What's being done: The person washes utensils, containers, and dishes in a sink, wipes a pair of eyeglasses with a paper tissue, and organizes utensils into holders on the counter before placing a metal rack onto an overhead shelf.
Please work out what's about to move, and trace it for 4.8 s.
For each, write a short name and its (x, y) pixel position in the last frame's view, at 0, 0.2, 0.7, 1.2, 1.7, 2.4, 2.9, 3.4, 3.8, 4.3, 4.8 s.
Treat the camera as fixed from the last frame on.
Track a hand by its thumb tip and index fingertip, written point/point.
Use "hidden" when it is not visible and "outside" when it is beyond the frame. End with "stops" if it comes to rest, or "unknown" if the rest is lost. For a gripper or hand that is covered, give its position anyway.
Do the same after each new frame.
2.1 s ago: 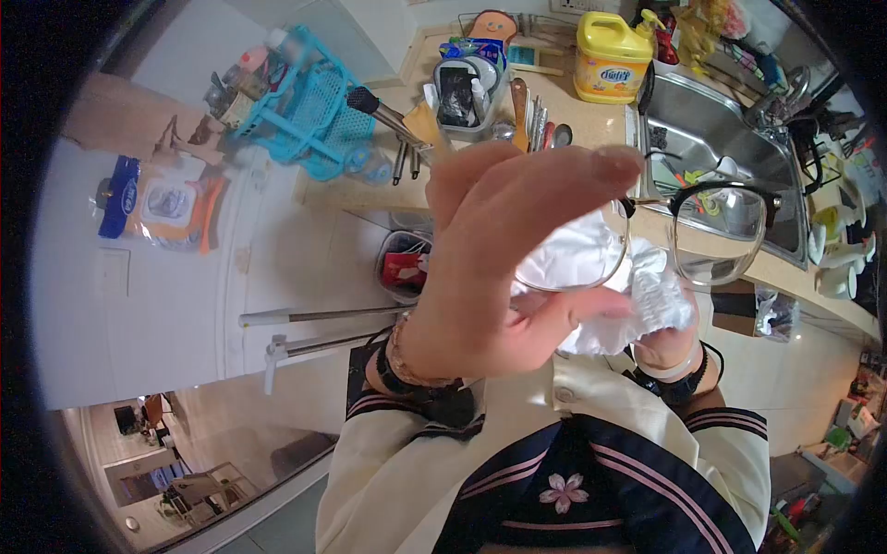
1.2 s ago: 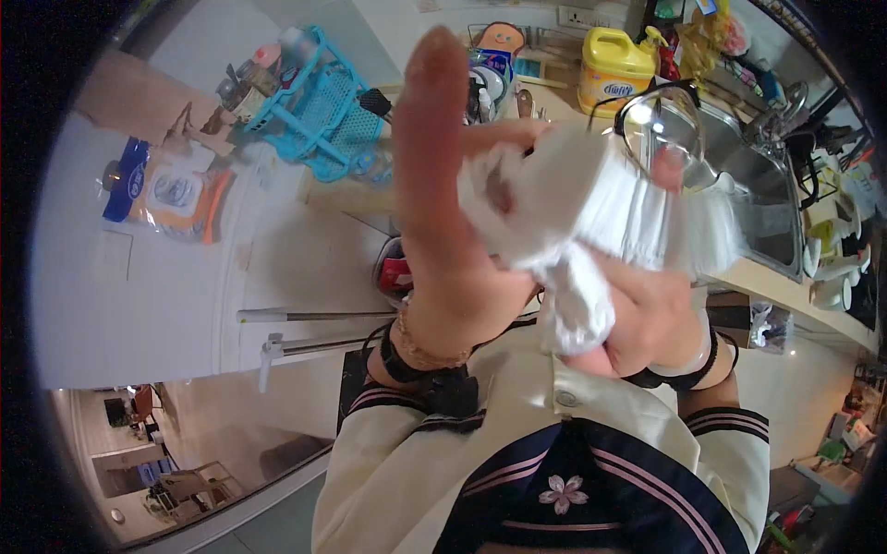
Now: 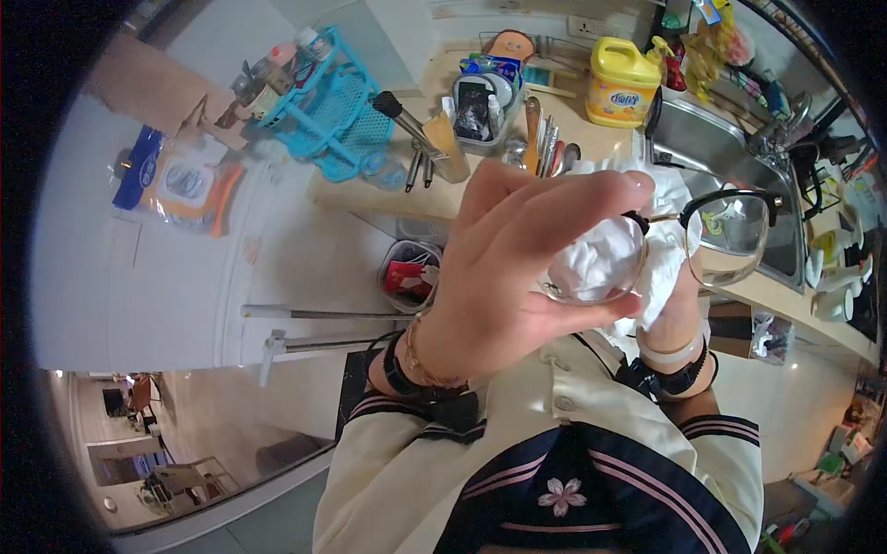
black-rimmed eyeglasses: (665, 220) (664, 216) (676, 196) (630, 169) (642, 180) (606, 154) (637, 106) (605, 132) (632, 103) (622, 138) (576, 159)
white paper tissue: (631, 249) (644, 232) (639, 220) (578, 224) (601, 247) (753, 241) (602, 167) (682, 132) (598, 157) (737, 143) (688, 138)
left hand: (610, 293)/(637, 188) (622, 291)/(642, 200) (622, 290)/(639, 181) (608, 272)/(597, 153) (619, 268)/(621, 162) (589, 239)/(562, 126) (575, 186)/(469, 49) (582, 236)/(522, 58) (564, 199)/(522, 76) (579, 216)/(577, 125) (604, 212)/(592, 129)
right hand: (648, 268)/(624, 182) (647, 262)/(628, 186) (648, 243)/(634, 187) (626, 228)/(589, 180) (640, 255)/(616, 227) (734, 289)/(758, 246) (591, 277)/(560, 236) (680, 206)/(641, 158) (581, 253)/(540, 223) (693, 193)/(687, 142) (644, 209)/(620, 170)

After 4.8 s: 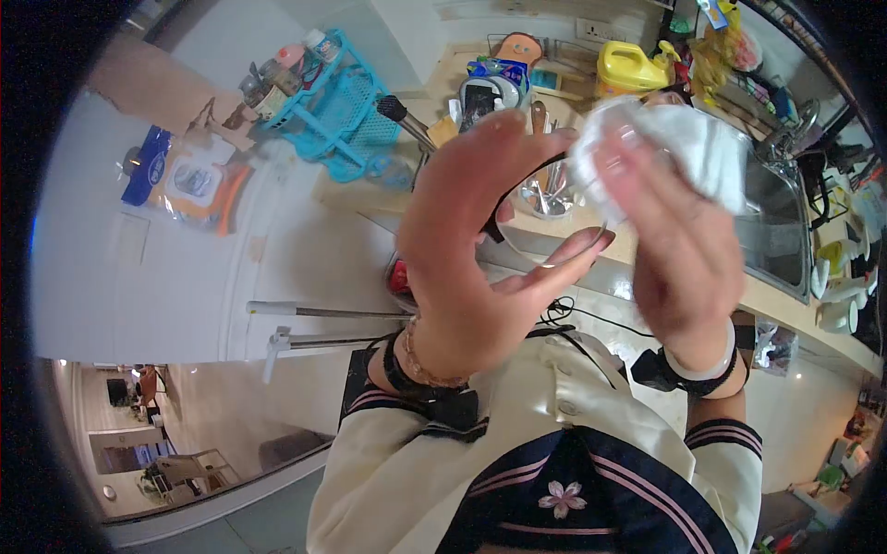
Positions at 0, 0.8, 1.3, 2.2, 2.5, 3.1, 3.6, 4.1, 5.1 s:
black-rimmed eyeglasses: (559, 173) (678, 200) (683, 211) (696, 217) (691, 201) (681, 196) (681, 185) (686, 186) (630, 134)
white paper tissue: (679, 150) (608, 238) (607, 247) (619, 269) (621, 271) (622, 265) (630, 265) (639, 270) (674, 230)
left hand: (590, 225)/(572, 144) (628, 260)/(649, 136) (624, 260)/(665, 159) (656, 272)/(666, 197) (654, 269)/(663, 192) (662, 285)/(652, 183) (666, 282)/(656, 176) (664, 304)/(651, 169) (616, 236)/(585, 104)
right hand: (633, 222)/(606, 183) (644, 291)/(601, 198) (627, 291)/(593, 252) (613, 304)/(590, 287) (619, 297)/(614, 281) (620, 323)/(606, 283) (625, 348)/(613, 262) (606, 341)/(614, 235) (677, 303)/(637, 246)

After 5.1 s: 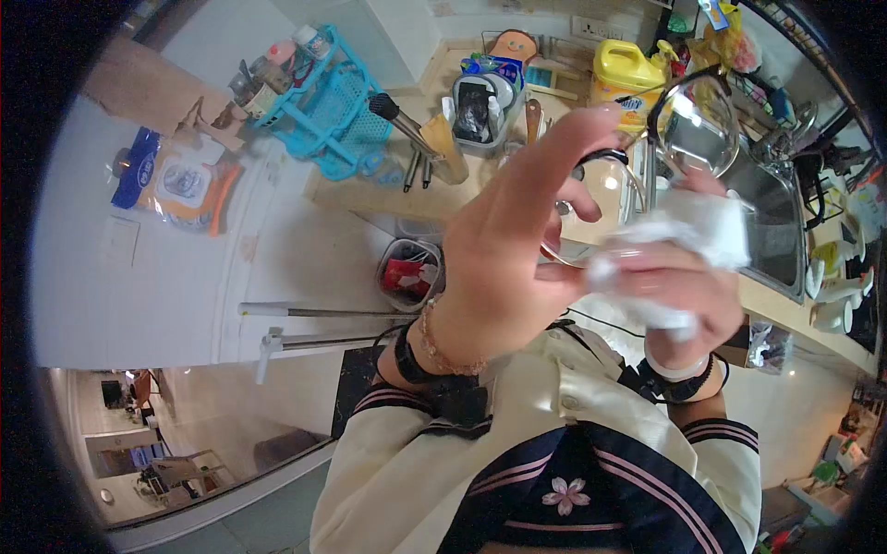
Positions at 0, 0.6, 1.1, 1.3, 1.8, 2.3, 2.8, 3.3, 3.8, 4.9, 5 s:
black-rimmed eyeglasses: (638, 141) (652, 134) (610, 129) (609, 127) (653, 87) (695, 137) (682, 150) (605, 111) (624, 134) (622, 210) (626, 214)
white paper tissue: (679, 242) (656, 212) (643, 211) (625, 230) (671, 168) (640, 236) (639, 272) (718, 206) (673, 219) (798, 225) (784, 198)
left hand: (618, 246)/(592, 109) (591, 270)/(606, 129) (588, 227)/(538, 51) (608, 241)/(537, 50) (616, 199)/(585, 18) (638, 253)/(668, 102) (633, 257)/(665, 148) (594, 229)/(588, 88) (606, 249)/(582, 98) (575, 302)/(589, 152) (587, 302)/(607, 166)
right hand: (680, 317)/(641, 258) (644, 220)/(629, 168) (615, 268)/(560, 230) (623, 288)/(575, 268) (634, 229)/(592, 190) (654, 219)/(617, 178) (651, 249)/(615, 223) (745, 235)/(727, 187) (630, 264)/(604, 223) (786, 264)/(808, 182) (772, 265)/(781, 170)

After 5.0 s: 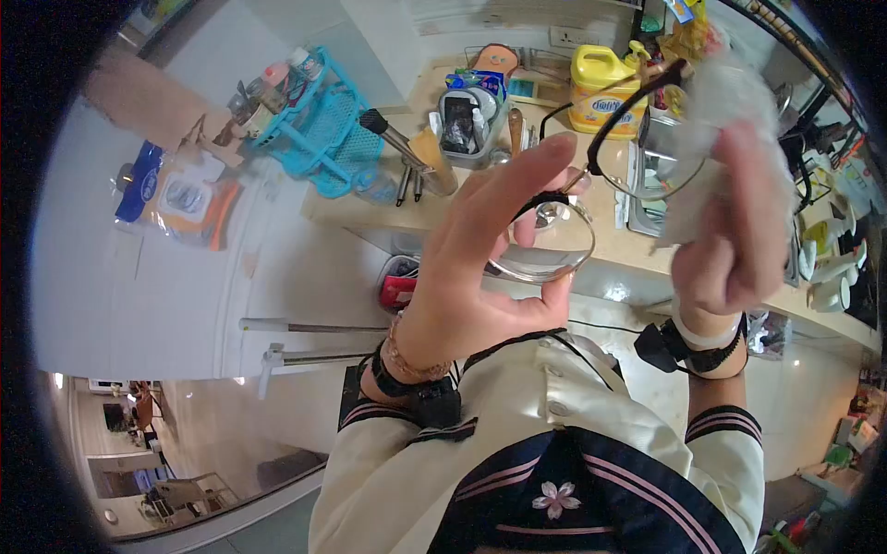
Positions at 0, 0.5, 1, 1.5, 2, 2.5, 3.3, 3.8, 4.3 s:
black-rimmed eyeglasses: (578, 179) (564, 193) (579, 208) (581, 217) (482, 225) (268, 312) (252, 250) (278, 215) (273, 207)
white paper tissue: (721, 138) (683, 110) (658, 205) (660, 209) (575, 212) (382, 252) hidden hidden hidden
left hand: (558, 271)/(547, 133) (555, 288)/(541, 169) (562, 295)/(560, 185) (557, 297)/(562, 191) (476, 287)/(451, 205) (265, 341)/(273, 315) (272, 246)/(260, 239) (297, 232)/(278, 206) (248, 214)/(266, 207)
right hand: (727, 207)/(707, 110) (643, 218)/(585, 166) (697, 184)/(643, 153) (716, 211)/(659, 151) (601, 195)/(562, 180) (388, 248)/(383, 245) (283, 225)/(279, 224) (302, 203)/(301, 199) (304, 178)/(301, 172)

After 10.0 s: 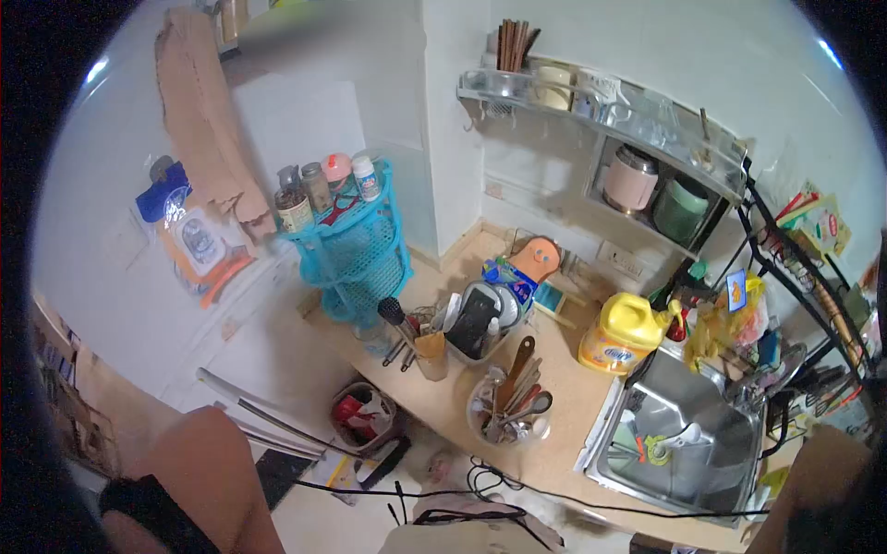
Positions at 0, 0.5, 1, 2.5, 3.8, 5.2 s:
small clear cup with blue print: (371, 337) (371, 337) (371, 337) (371, 337) (374, 331) (412, 412)

